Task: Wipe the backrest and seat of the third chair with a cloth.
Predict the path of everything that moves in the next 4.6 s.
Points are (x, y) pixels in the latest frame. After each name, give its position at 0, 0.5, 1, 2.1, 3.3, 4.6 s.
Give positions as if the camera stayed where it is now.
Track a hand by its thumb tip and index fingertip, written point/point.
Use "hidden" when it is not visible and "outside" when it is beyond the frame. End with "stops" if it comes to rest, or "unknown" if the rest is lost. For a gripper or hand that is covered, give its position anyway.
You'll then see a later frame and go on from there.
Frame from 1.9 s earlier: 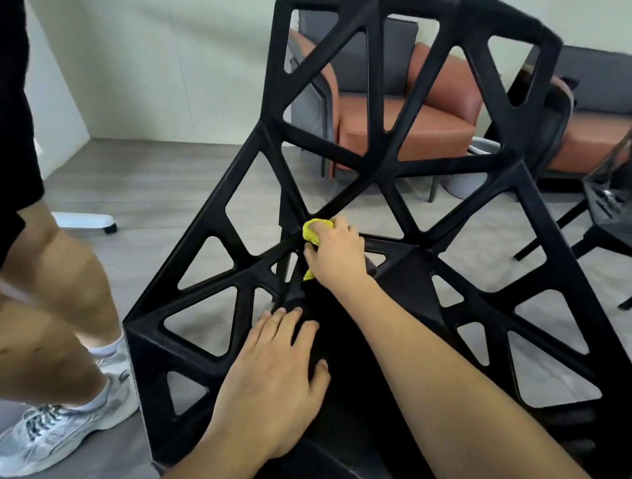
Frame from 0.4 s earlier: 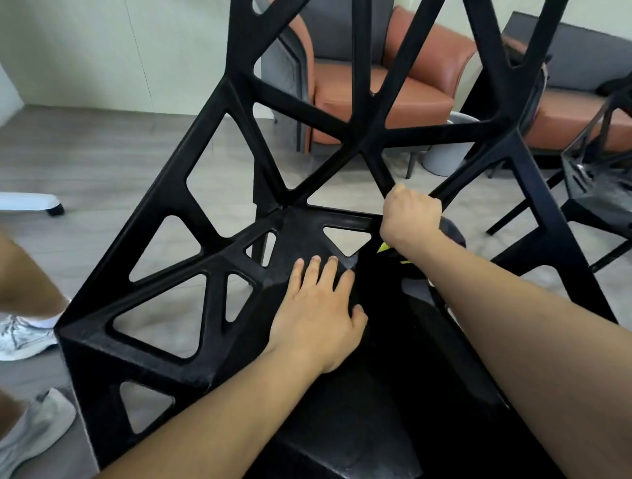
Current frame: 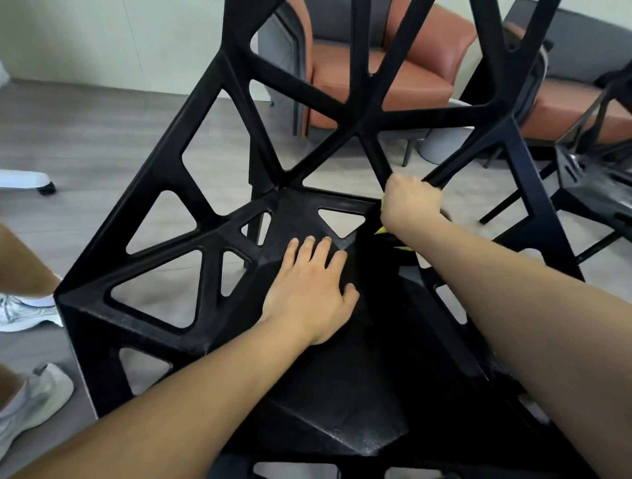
yellow and black cloth: (390, 232) (373, 285) (397, 233) (383, 303) (532, 175) (294, 218)
left hand: (351, 279)/(342, 246) (344, 268)/(342, 244) (348, 274)/(342, 243) (338, 269)/(339, 247) (415, 289)/(416, 251) (272, 320)/(274, 293)
right hand: (395, 203)/(394, 195) (361, 282)/(370, 269) (409, 243)/(399, 223) (370, 319)/(376, 292) (512, 185)/(551, 168) (287, 251)/(287, 220)

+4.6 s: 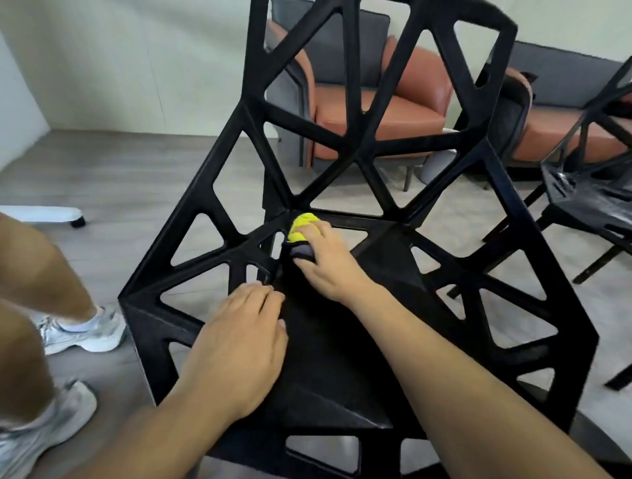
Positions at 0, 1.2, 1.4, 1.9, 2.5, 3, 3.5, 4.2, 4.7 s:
yellow and black cloth: (302, 235) (388, 247) (287, 258) (288, 267) (307, 306) (357, 202) (473, 127) (508, 278) (479, 222)
black lattice chair: (355, 242) (355, 242) (355, 242) (355, 242) (355, 242) (355, 242) (355, 242) (340, 252) (329, 237)
left hand: (285, 318)/(287, 297) (256, 316)/(260, 317) (252, 311)/(259, 304) (186, 239)/(177, 194) (206, 252)/(179, 194) (247, 178)/(207, 153) outside outside outside
right hand: (296, 264)/(296, 237) (377, 258)/(386, 244) (279, 278)/(279, 261) (274, 289)/(276, 272) (287, 369)/(282, 315) (357, 214)/(356, 190) (477, 142)/(472, 120) (519, 283)/(547, 292) (477, 213)/(499, 219)

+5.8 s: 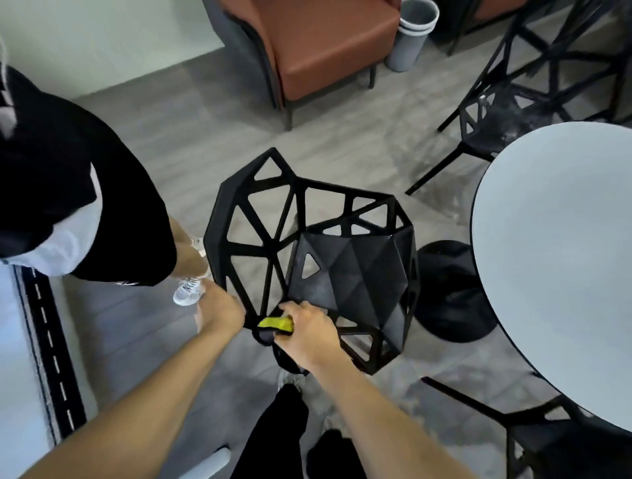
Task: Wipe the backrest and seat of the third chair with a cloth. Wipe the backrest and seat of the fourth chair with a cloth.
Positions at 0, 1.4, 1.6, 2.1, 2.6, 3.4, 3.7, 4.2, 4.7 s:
yellow and black cloth: (275, 326) outside outside outside outside (264, 386) (237, 349) (288, 266) (422, 92)
black lattice chair: (314, 265) (381, 343) (383, 343) (381, 345) (372, 339) (334, 308) (325, 300) (388, 310) (388, 310)
left hand: (226, 299)/(212, 292) (327, 435)/(338, 413) (323, 429)/(337, 407) (317, 372)/(325, 375) (309, 360)/(322, 361) (257, 249)/(266, 258) (248, 220)/(258, 232) (306, 147)/(317, 161) (403, 28)/(416, 33)
right hand: (274, 334)/(280, 313) outside outside outside outside (262, 402)/(290, 399) (236, 362)/(263, 363) (278, 263)/(285, 281) (412, 90)/(433, 94)

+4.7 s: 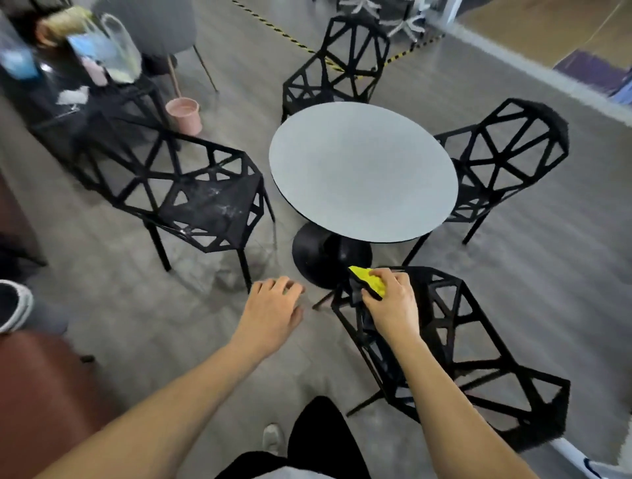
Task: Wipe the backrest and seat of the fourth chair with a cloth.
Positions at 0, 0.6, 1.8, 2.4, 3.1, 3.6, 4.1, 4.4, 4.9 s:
yellow and black cloth: (366, 282) (261, 190) (227, 160) (243, 185) (268, 238) (262, 259) (236, 325) (223, 348) (214, 368)
black lattice chair with dusty seat: (188, 193) (188, 193) (177, 190) (183, 201) (201, 222) (187, 237) (178, 276) (171, 286) (171, 293)
left hand: (299, 307)/(299, 294) (209, 226)/(208, 222) (196, 248)/(197, 255) (165, 264)/(168, 257) (148, 267)/(152, 254) (136, 263)/(145, 257) (127, 272)/(138, 265) (120, 279)/(130, 273) (129, 281)/(137, 275)
right hand: (363, 291)/(370, 274) (265, 198)/(261, 183) (227, 159)/(228, 149) (249, 184)/(253, 176) (273, 242)/(280, 232) (264, 260)/(277, 254) (236, 326)/(253, 327) (223, 350)/(239, 353) (215, 353)/(231, 360)

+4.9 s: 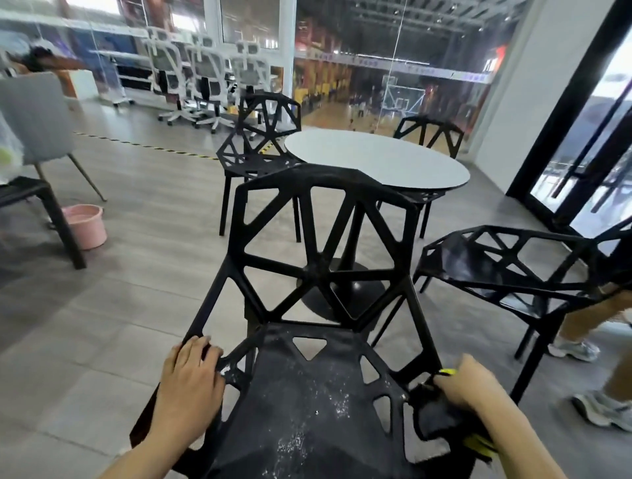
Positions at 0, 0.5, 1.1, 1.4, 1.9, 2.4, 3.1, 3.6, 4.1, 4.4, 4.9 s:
yellow and black cloth: (446, 405) (372, 142) (285, 165) (296, 167) (313, 163) (343, 190) (298, 186) (335, 188) (381, 208) (315, 183) (246, 209)
black lattice chair with dusty seat: (310, 341) (312, 282) (306, 273) (312, 276) (308, 273) (313, 278) (310, 278) (314, 282) (310, 285) stops
left hand: (215, 375)/(217, 364) (276, 190)/(280, 169) (268, 175)/(265, 182) (265, 177)/(262, 185) (267, 176)/(264, 184) (266, 174)/(262, 185) (266, 172)/(264, 183) (267, 174)/(263, 185) (234, 207)/(239, 207) (228, 246)/(234, 258) (227, 248)/(230, 257)
right hand: (434, 378)/(456, 375) (378, 137)/(386, 122) (281, 164)/(291, 160) (301, 168)/(309, 158) (319, 151)/(325, 148) (352, 160)/(357, 173) (302, 154)/(308, 163) (347, 158)/(352, 167) (387, 167)/(395, 174) (321, 148)/(332, 157) (229, 183)/(235, 185)

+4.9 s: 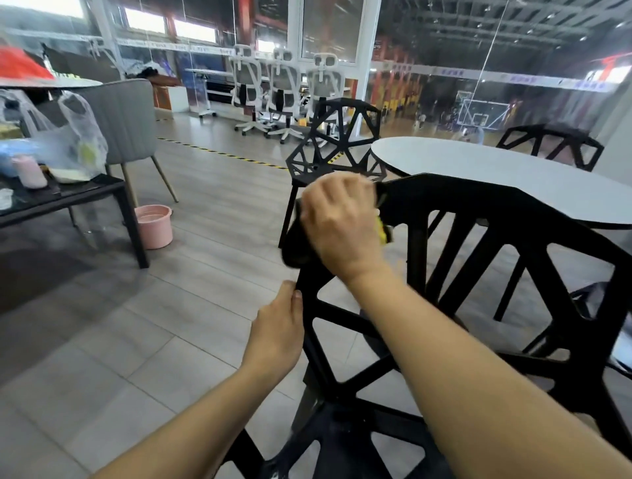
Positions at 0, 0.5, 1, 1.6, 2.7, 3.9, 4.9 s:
yellow and black cloth: (331, 235) (430, 186) (346, 260) (327, 274) (417, 338) (439, 392) (459, 429)
black lattice chair with dusty seat: (415, 370) (413, 388) (414, 387) (420, 389) (410, 416) (415, 460) (415, 460)
left hand: (295, 289)/(299, 303) (299, 288)/(303, 306) (294, 292)/(299, 303) (291, 296)/(303, 292) (351, 272)/(359, 223) (442, 366)/(438, 362) (432, 387)/(425, 374)
right hand: (311, 195)/(319, 198) (434, 184)/(444, 165) (332, 283)/(330, 259) (326, 293)/(325, 280) (428, 364)/(419, 365) (439, 412)/(460, 387) (520, 429)/(548, 440)

